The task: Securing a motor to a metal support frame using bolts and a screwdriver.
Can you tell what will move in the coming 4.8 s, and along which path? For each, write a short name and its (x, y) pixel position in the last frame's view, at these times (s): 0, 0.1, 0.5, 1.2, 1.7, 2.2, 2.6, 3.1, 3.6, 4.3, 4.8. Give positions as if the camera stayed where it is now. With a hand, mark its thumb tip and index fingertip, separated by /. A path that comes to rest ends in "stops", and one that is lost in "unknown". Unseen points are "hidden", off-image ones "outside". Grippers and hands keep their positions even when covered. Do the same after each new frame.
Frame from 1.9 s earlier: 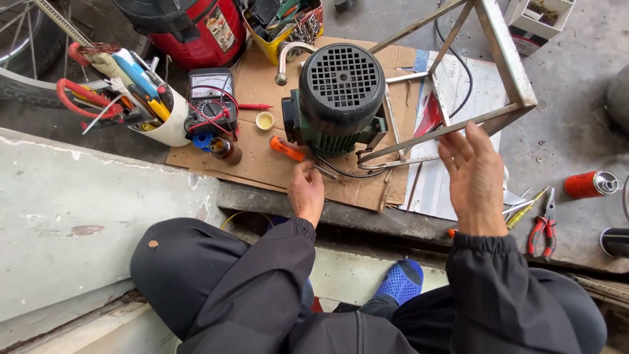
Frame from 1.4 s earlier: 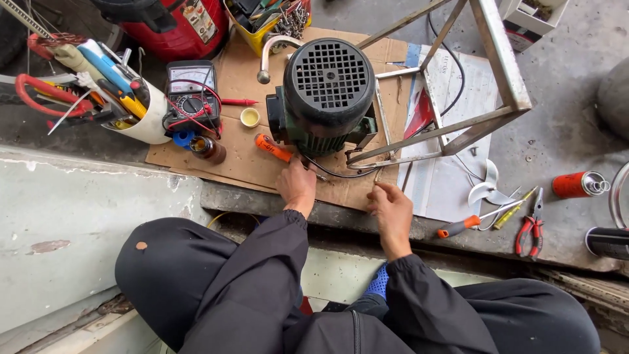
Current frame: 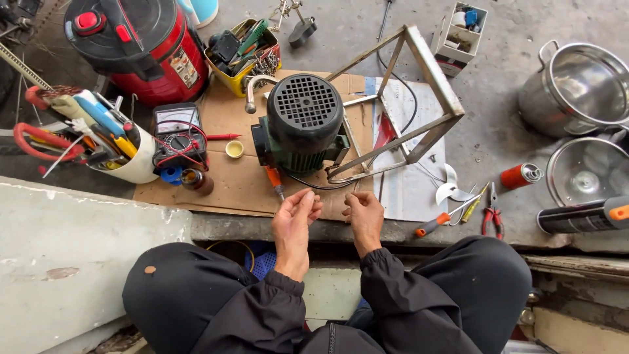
left hand: (310, 194)/(309, 191) (305, 195)/(304, 193) (305, 195)/(304, 196) (304, 187)/(305, 186) (305, 187)/(309, 190) (306, 189)/(307, 189) (309, 189)/(310, 188) (326, 203)/(318, 199) (362, 209)/(359, 203) (346, 203)/(346, 205) (349, 195)/(351, 197)
right hand: (347, 197)/(352, 196) (349, 200)/(355, 199) (341, 200)/(346, 200) (331, 201)/(334, 201) (335, 204)/(330, 203) (335, 206)/(337, 210) (329, 203)/(329, 200) (354, 203)/(353, 201) (366, 207)/(364, 205) (475, 165)/(479, 162) (478, 165)/(479, 167)

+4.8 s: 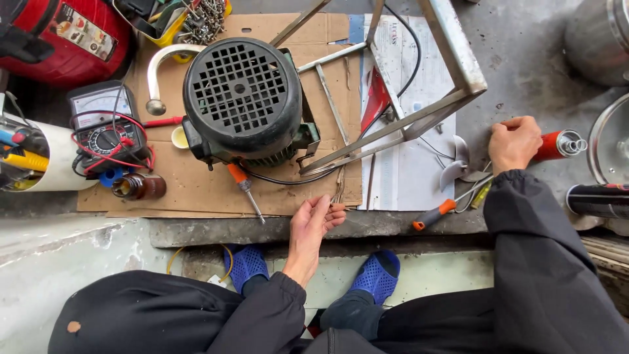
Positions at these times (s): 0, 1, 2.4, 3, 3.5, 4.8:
brown glass bottle: (141, 187) (141, 187) (144, 198) (209, 279) (230, 318) (253, 316)
small metal bolt: hidden (382, 169) (382, 169) (382, 169) hidden (313, 269)
small metal washer: hidden (315, 219) (292, 237) stops
left hand: (325, 201)/(330, 199) (314, 215)/(314, 206) (165, 182)/(129, 197) (241, 267)/(203, 251) (272, 307)/(241, 274) (289, 299)/(256, 267)
right hand: (501, 127)/(502, 130) (363, 218)/(364, 214) (389, 187)/(396, 175) (387, 174)/(387, 166) (392, 168)/(394, 161) (321, 275)/(321, 255)

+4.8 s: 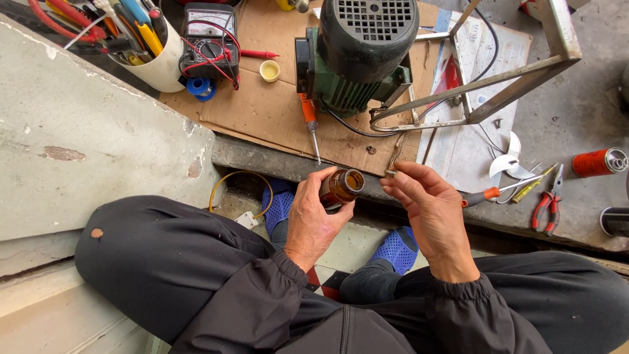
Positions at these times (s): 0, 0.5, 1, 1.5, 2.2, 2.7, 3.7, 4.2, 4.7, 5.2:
brown glass bottle: (340, 188) (346, 190) (353, 194) (363, 192) (361, 195) (271, 128) (242, 109) stops
small metal bolt: (390, 174) (372, 182) (380, 180) (391, 184) (406, 176) (406, 175) (413, 162) (409, 167) (398, 177) (394, 177)
left hand: (355, 202)/(334, 166) (353, 206)/(342, 169) (364, 216)/(354, 172) (367, 211)/(363, 180) (346, 179)/(364, 192) (288, 132)/(263, 128) (402, 183)/(399, 154) (403, 192)/(403, 159) (392, 188)/(400, 171) (390, 183)/(394, 173)
right hand: (400, 177)/(399, 165) (376, 185)/(376, 173) (381, 183)/(384, 173) (395, 183)/(395, 176) (415, 178)/(416, 168) (415, 183)/(419, 167) (428, 174)/(425, 158) (413, 181)/(421, 164) (404, 193)/(407, 171) (404, 179)/(398, 170)

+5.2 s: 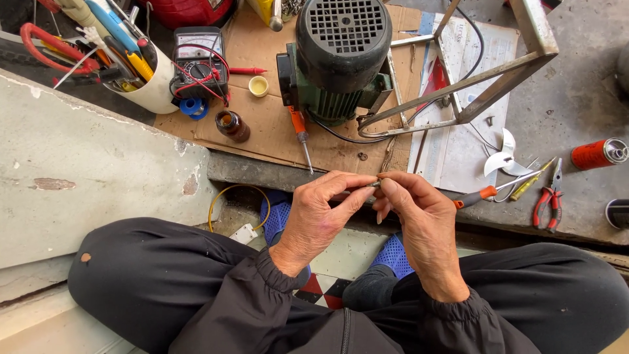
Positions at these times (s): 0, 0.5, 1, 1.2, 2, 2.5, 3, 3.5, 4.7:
small metal bolt: (376, 184) (371, 186) (374, 189) (371, 189) (368, 191) (373, 199) (397, 184) (405, 185) (384, 191)
small metal nut: hidden hidden hidden hidden (366, 192) hidden hidden hidden (358, 163)
small metal washer: (362, 155) (362, 155) (362, 155) (362, 155) (362, 155) (362, 155) (362, 155) hidden (336, 181)
left hand: (371, 190)/(374, 180) (369, 193)/(371, 183) (366, 194)/(367, 188) (366, 192)/(365, 187) (363, 194)/(369, 189) (367, 202)/(373, 197) (361, 171)/(364, 157) (362, 160)/(361, 156) (331, 188)/(339, 177)
right hand: (387, 185)/(382, 177) (382, 185)/(375, 181) (388, 178)/(379, 192) (385, 186)/(377, 182) (376, 193)/(372, 184) (374, 201)/(375, 193) (404, 181)/(405, 182) (412, 181)/(412, 183) (397, 193)/(398, 190)

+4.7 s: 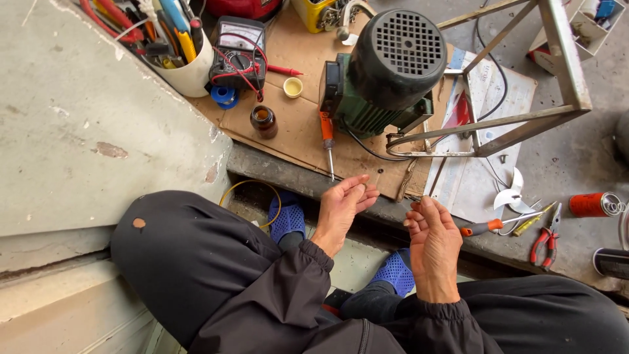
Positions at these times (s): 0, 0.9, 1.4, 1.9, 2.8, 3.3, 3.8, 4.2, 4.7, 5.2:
small metal bolt: (415, 199) (413, 193) (410, 193) (402, 190) (399, 136) (397, 134) (395, 133) (391, 132) (387, 134) hidden
left hand: (361, 188)/(368, 179) (365, 181)/(367, 185) (363, 184)/(360, 173) (370, 180)/(371, 187) (355, 178)/(357, 182) (357, 179)/(357, 183) (356, 176)/(357, 181) (355, 174)/(357, 177) (365, 159)/(362, 161) (385, 129)/(385, 128)
right hand: (429, 202)/(427, 199) (427, 192)/(427, 194) (425, 193)/(424, 195) (418, 193)/(414, 188) (406, 126)/(412, 122) (402, 125)/(409, 120) (400, 124)/(406, 119) (399, 131)/(399, 123) stops

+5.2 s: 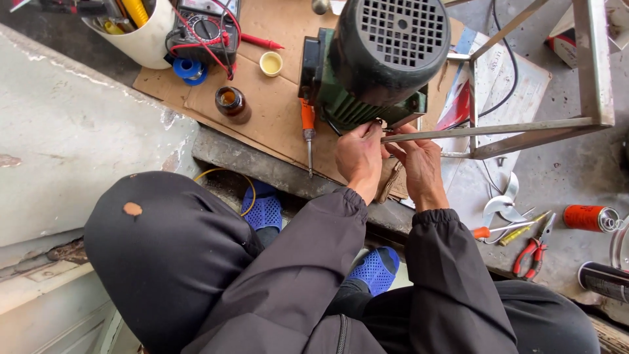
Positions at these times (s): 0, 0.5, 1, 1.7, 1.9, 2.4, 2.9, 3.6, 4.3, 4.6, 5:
small metal nut: hidden hidden hidden hidden hidden hidden hidden hidden (360, 172) (363, 151) (368, 144)
left hand: (381, 126)/(382, 124) (377, 121)/(372, 121) (383, 117)/(373, 121) (383, 123)/(378, 129) (384, 124)/(375, 131) (382, 126)/(377, 133) (388, 122)/(381, 128) (370, 181)/(366, 172) (369, 172)/(365, 172) (364, 160)/(358, 152) (361, 145)/(368, 138)
right hand: (396, 133)/(394, 120) (396, 131)/(395, 118) (397, 130)/(397, 115) (401, 132)/(397, 118) (402, 133)/(398, 120) (401, 135)/(400, 120) (404, 138)/(403, 120) (405, 143)/(403, 127) (404, 140)/(404, 119) (405, 140)/(405, 119) (404, 135)/(403, 116)

